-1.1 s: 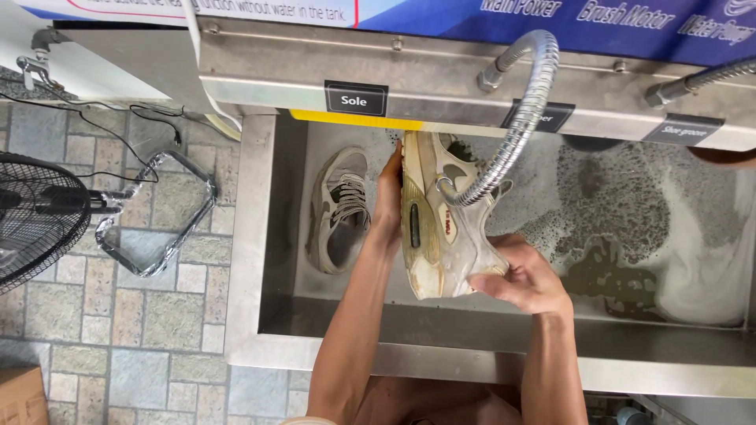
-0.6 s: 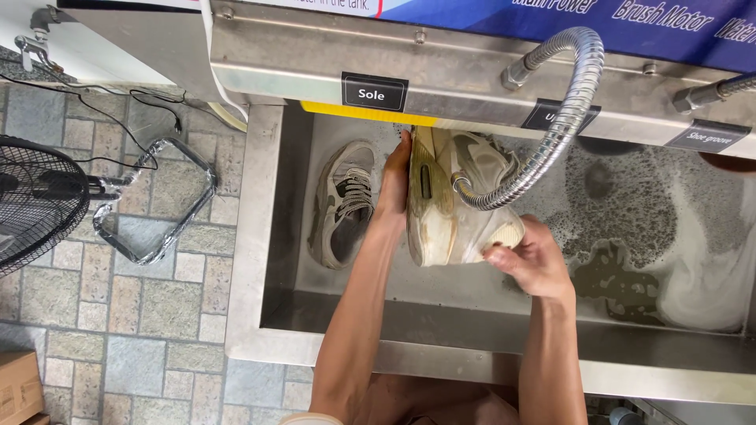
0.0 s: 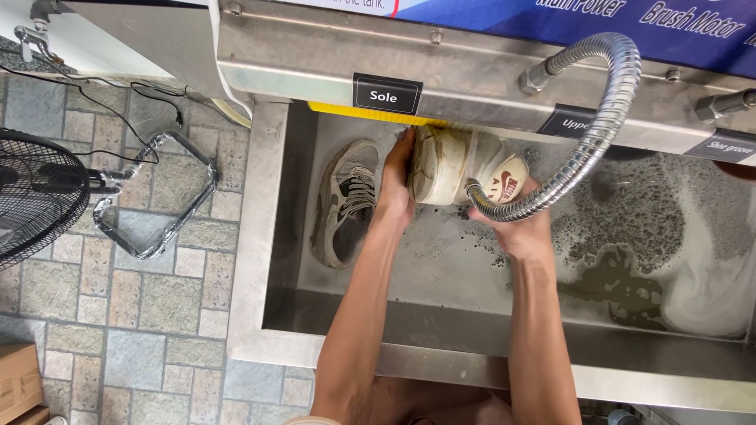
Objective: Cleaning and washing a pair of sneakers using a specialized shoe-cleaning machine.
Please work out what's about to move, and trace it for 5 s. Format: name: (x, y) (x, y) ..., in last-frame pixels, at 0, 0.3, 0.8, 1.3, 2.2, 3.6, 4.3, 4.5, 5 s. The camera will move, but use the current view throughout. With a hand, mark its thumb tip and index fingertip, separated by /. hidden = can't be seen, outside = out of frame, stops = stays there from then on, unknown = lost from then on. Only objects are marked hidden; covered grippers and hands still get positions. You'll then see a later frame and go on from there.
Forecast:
dirty white Nike Air sneaker: (458, 168) (458, 162) (450, 169) (441, 182) (432, 203) (437, 182) (441, 173) (442, 169) (446, 165)
left hand: (406, 134)/(425, 128) (406, 148)/(419, 141) (412, 147)/(418, 135) (452, 202)/(425, 142) (418, 156)/(421, 128) (400, 141)/(421, 124) (404, 145)/(422, 124) stops
right hand: (478, 207)/(485, 174) (474, 171)/(473, 166) (478, 159)/(473, 157) (473, 162)/(470, 144) (450, 186)/(465, 145) (447, 217)/(462, 142) (445, 208)/(469, 141) (439, 202)/(470, 141) (439, 179)/(461, 146)

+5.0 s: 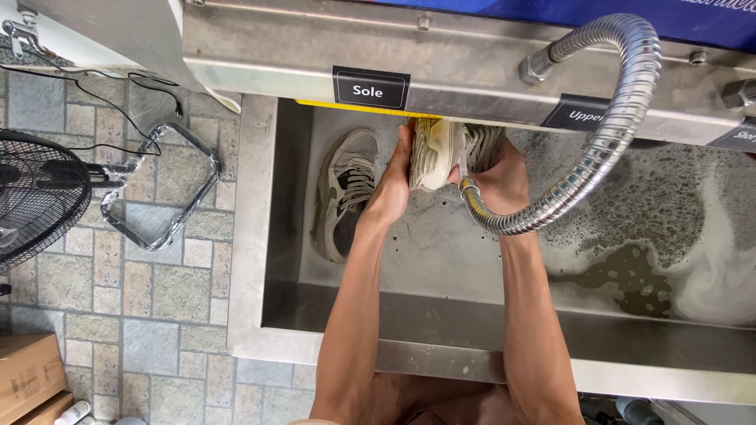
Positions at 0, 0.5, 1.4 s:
dirty white Nike Air sneaker: (446, 151) (443, 154) (431, 188)
left hand: (400, 133)/(420, 114) (408, 131)/(414, 149) (456, 173)/(414, 114)
right hand: (439, 168)/(463, 130) (448, 160)/(454, 160) (472, 150)/(461, 156)

